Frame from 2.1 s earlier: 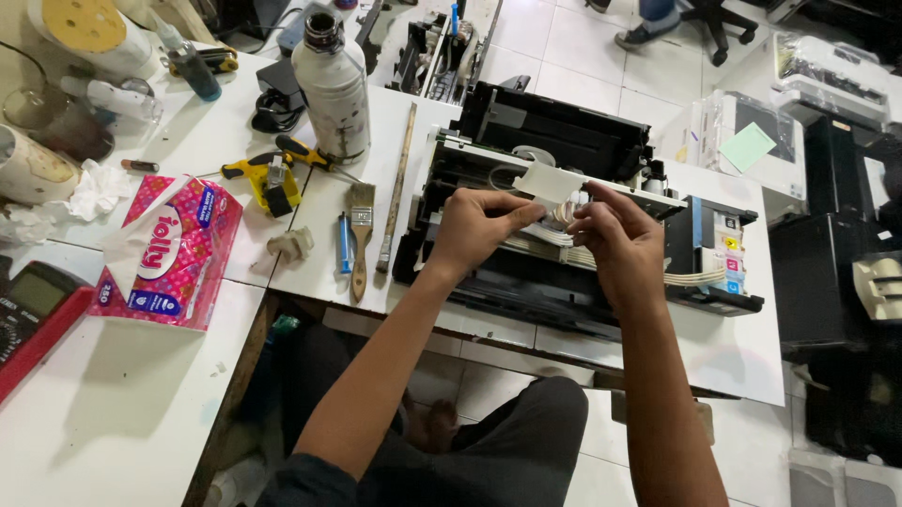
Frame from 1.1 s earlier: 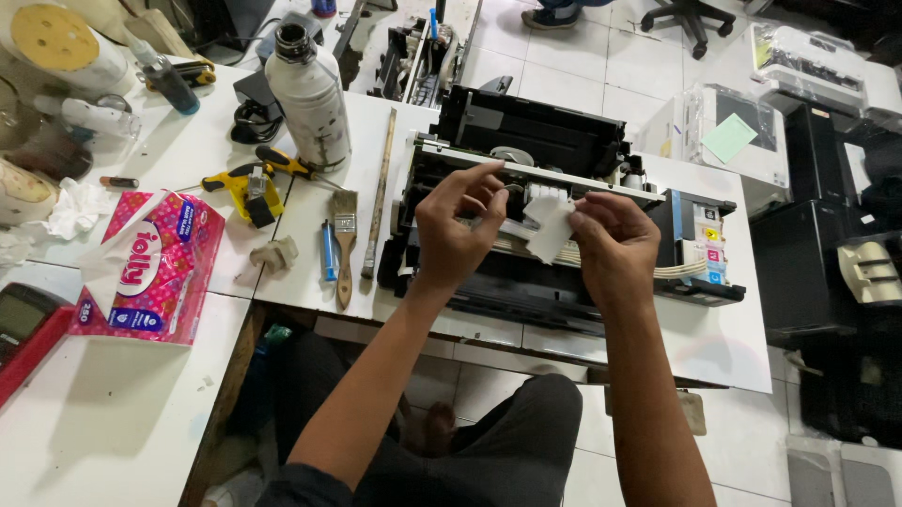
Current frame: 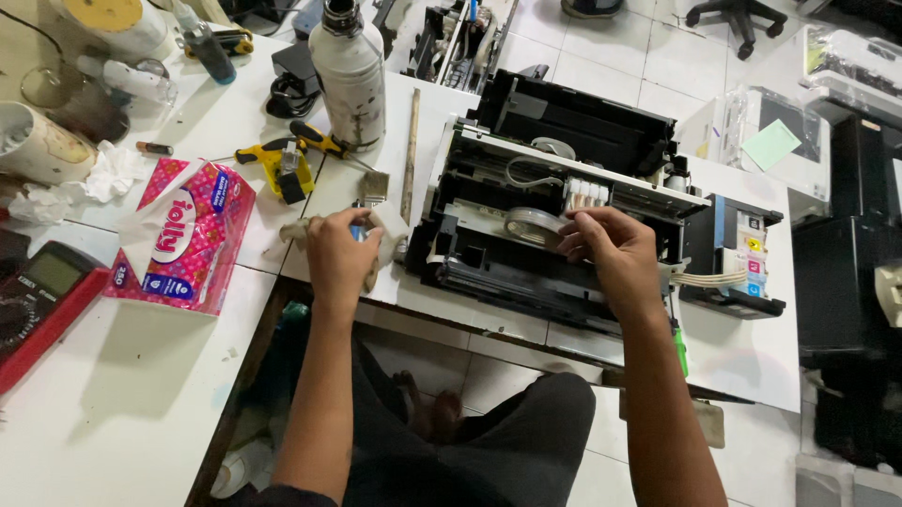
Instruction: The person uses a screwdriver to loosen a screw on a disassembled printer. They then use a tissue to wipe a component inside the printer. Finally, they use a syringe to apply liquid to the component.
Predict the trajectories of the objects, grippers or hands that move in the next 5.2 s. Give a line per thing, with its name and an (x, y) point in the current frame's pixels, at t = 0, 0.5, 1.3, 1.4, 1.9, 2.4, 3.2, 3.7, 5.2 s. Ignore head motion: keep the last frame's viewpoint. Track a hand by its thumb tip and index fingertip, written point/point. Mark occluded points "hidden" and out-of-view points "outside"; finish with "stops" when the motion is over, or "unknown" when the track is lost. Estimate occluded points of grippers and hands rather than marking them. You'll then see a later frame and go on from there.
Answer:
white ink damper with tube: (603, 197) (603, 197) (602, 193) (592, 191) (586, 190) (586, 190) (584, 193) (575, 185) (604, 188)
left hand: (378, 232)/(366, 214) (549, 195)/(553, 180) (547, 208)/(566, 177) (548, 211)/(567, 178) (551, 211)/(570, 187) (548, 207)/(568, 189) (543, 207)/(571, 184) (547, 207)/(572, 192) (590, 184)/(600, 164)
right hand: (581, 215)/(570, 211) (605, 213)/(617, 193) (577, 206)/(572, 177) (575, 204)/(574, 175) (566, 201)/(576, 174) (566, 208)/(573, 176) (572, 192)/(576, 181) (574, 196)/(580, 176) (607, 215)/(617, 197)

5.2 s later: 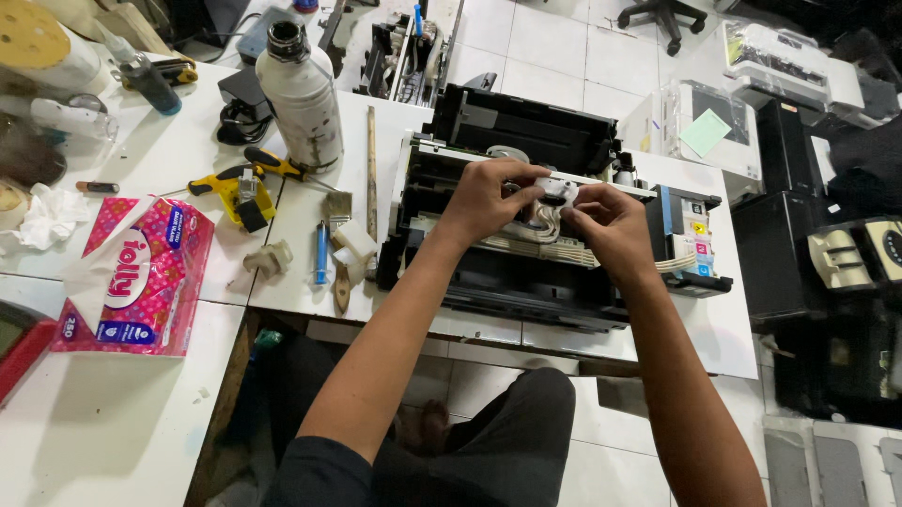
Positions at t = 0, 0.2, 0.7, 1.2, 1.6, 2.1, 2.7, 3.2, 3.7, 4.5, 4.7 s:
blue syringe: (321, 253) (321, 253) (321, 253) (321, 253) (321, 253) (318, 272) (635, 158) (641, 185) (633, 185) (618, 183) (620, 174)
white ink damper with tube: (557, 190) (554, 185) (550, 186) (544, 195) (535, 184) (534, 189) (566, 195) (573, 197) stops
left hand: (543, 187)/(550, 167) (538, 194)/(544, 169) (540, 195)/(544, 168) (539, 200)/(536, 185) (531, 191)/(527, 174) (525, 201)/(524, 183) (555, 199)/(562, 184) (564, 199)/(572, 183) (569, 203)/(575, 186) (567, 204)/(570, 197) (568, 203)/(575, 188)
right hand: (563, 214)/(570, 196) (569, 204)/(575, 185) (558, 211)/(565, 199) (379, 218)/(354, 185) (323, 241)/(305, 245) (324, 253)/(320, 258) (648, 152)/(632, 149) (627, 184)/(631, 183) (625, 189)/(623, 183) (612, 191)/(605, 188) (633, 174)/(629, 135)

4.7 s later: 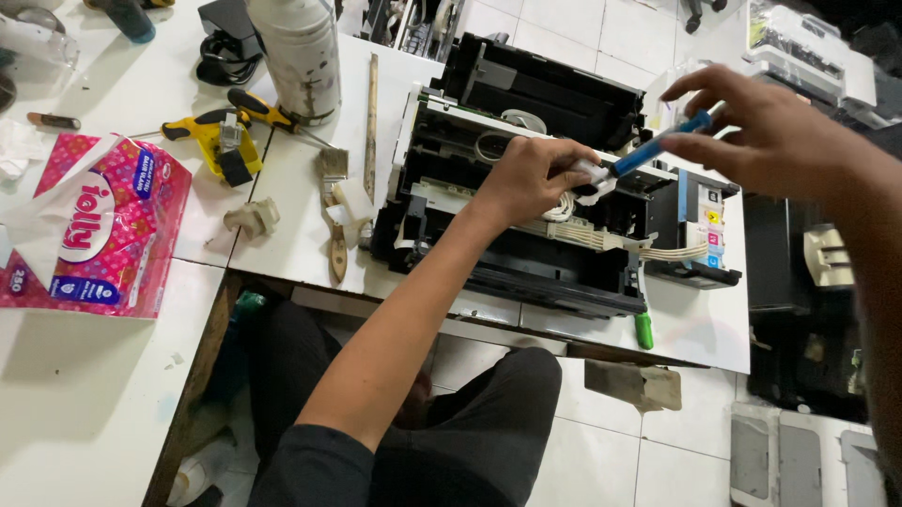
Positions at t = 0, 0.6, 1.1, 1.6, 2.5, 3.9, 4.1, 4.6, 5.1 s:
blue syringe: (653, 148) (647, 158) (650, 167) (658, 156) (659, 152) (661, 117) (666, 125) (663, 128) (670, 138)
right hand: (669, 149)/(666, 105) (687, 160)/(677, 143) (685, 163)/(703, 159) (688, 162)/(741, 137) (690, 156)/(730, 136) (636, 128)/(622, 133) (643, 135)/(631, 132) (644, 148)/(636, 131) (646, 165)/(644, 138)

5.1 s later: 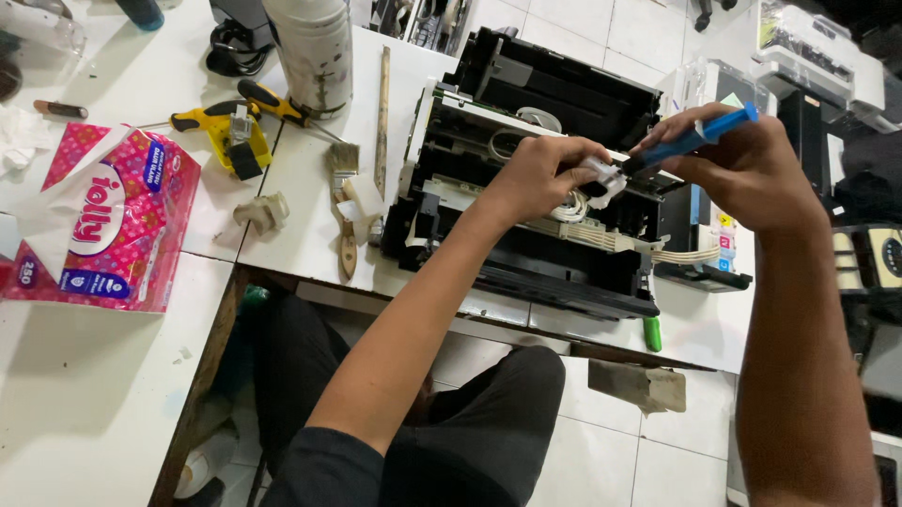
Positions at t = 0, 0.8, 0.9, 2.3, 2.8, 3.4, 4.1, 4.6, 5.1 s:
blue syringe: (691, 139) (720, 92) (704, 74) outside outside outside outside outside outside
white ink damper with tube: (605, 176) (591, 156) (575, 158) hidden hidden hidden hidden hidden hidden
left hand: (596, 174)/(610, 161) (583, 159)/(591, 141) (568, 155)/(577, 143) (527, 179)/(515, 179) (532, 179)/(514, 185) (532, 181)/(510, 181) (545, 178)/(531, 181) (537, 196)/(524, 195) (507, 201)/(526, 173)
right hand: (665, 166)/(664, 139) (709, 101)/(709, 84) (696, 87)/(694, 65) outside outside outside outside outside outside

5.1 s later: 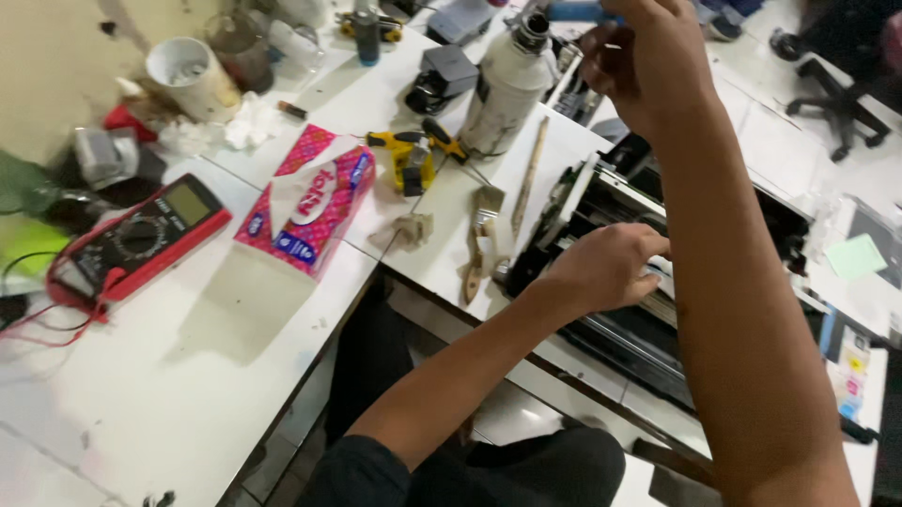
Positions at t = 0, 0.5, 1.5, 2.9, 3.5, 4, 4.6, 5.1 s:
blue syringe: (579, 11) (524, 39) (831, 360) (751, 246) (736, 250) (771, 274) (752, 284) (752, 278)
white ink damper with tube: hidden (730, 306) hidden (720, 210) (732, 227) (752, 243) (732, 250) hidden
white tissue: (290, 193) (318, 172) (798, 326) (652, 269) (660, 275) (677, 278) (679, 276) (683, 255)
left hand: (650, 279)/(675, 259) (315, 162)/(312, 164) (796, 325)/(795, 311) (706, 220)/(708, 213) (727, 221)/(726, 216) (733, 239)/(743, 226) (711, 257)/(720, 243) (728, 241)/(742, 219)
right hand: outside (549, 58)/(530, 52) (862, 394)/(839, 339) (724, 249)/(740, 225) (729, 259)/(729, 242) (743, 268)/(761, 245) (725, 284)/(742, 255) (723, 278)/(745, 252)

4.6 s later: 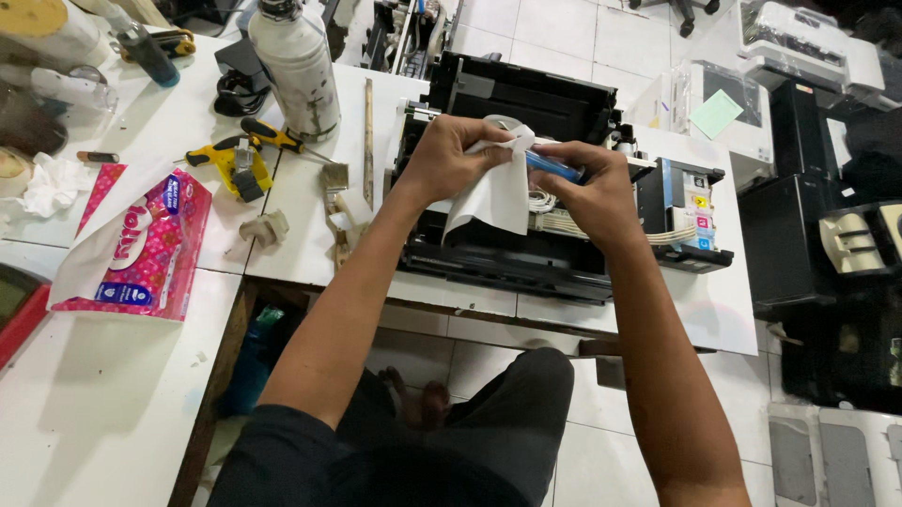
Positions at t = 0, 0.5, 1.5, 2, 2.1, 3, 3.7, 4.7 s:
blue syringe: (551, 166) (545, 159) (576, 165) (562, 154) (570, 156) (602, 170) (597, 153) (565, 178)
white tissue: (496, 183) (489, 162) (507, 165) (501, 137) (475, 130) (538, 161) (551, 145) (543, 170)
left hand: (512, 155)/(515, 139) (516, 134)/(520, 110) (521, 143)/(518, 134) (501, 116)/(512, 118) (481, 119)/(493, 105) (545, 138)/(544, 113) (550, 135)/(557, 128) (545, 158)/(545, 149)
right hand: (531, 174)/(533, 143) (522, 170)/(531, 139) (538, 163)/(543, 132) (557, 167)/(554, 144) (564, 169)/(561, 147) (553, 162)/(562, 132) (567, 152)/(581, 133) (574, 173)/(556, 178)

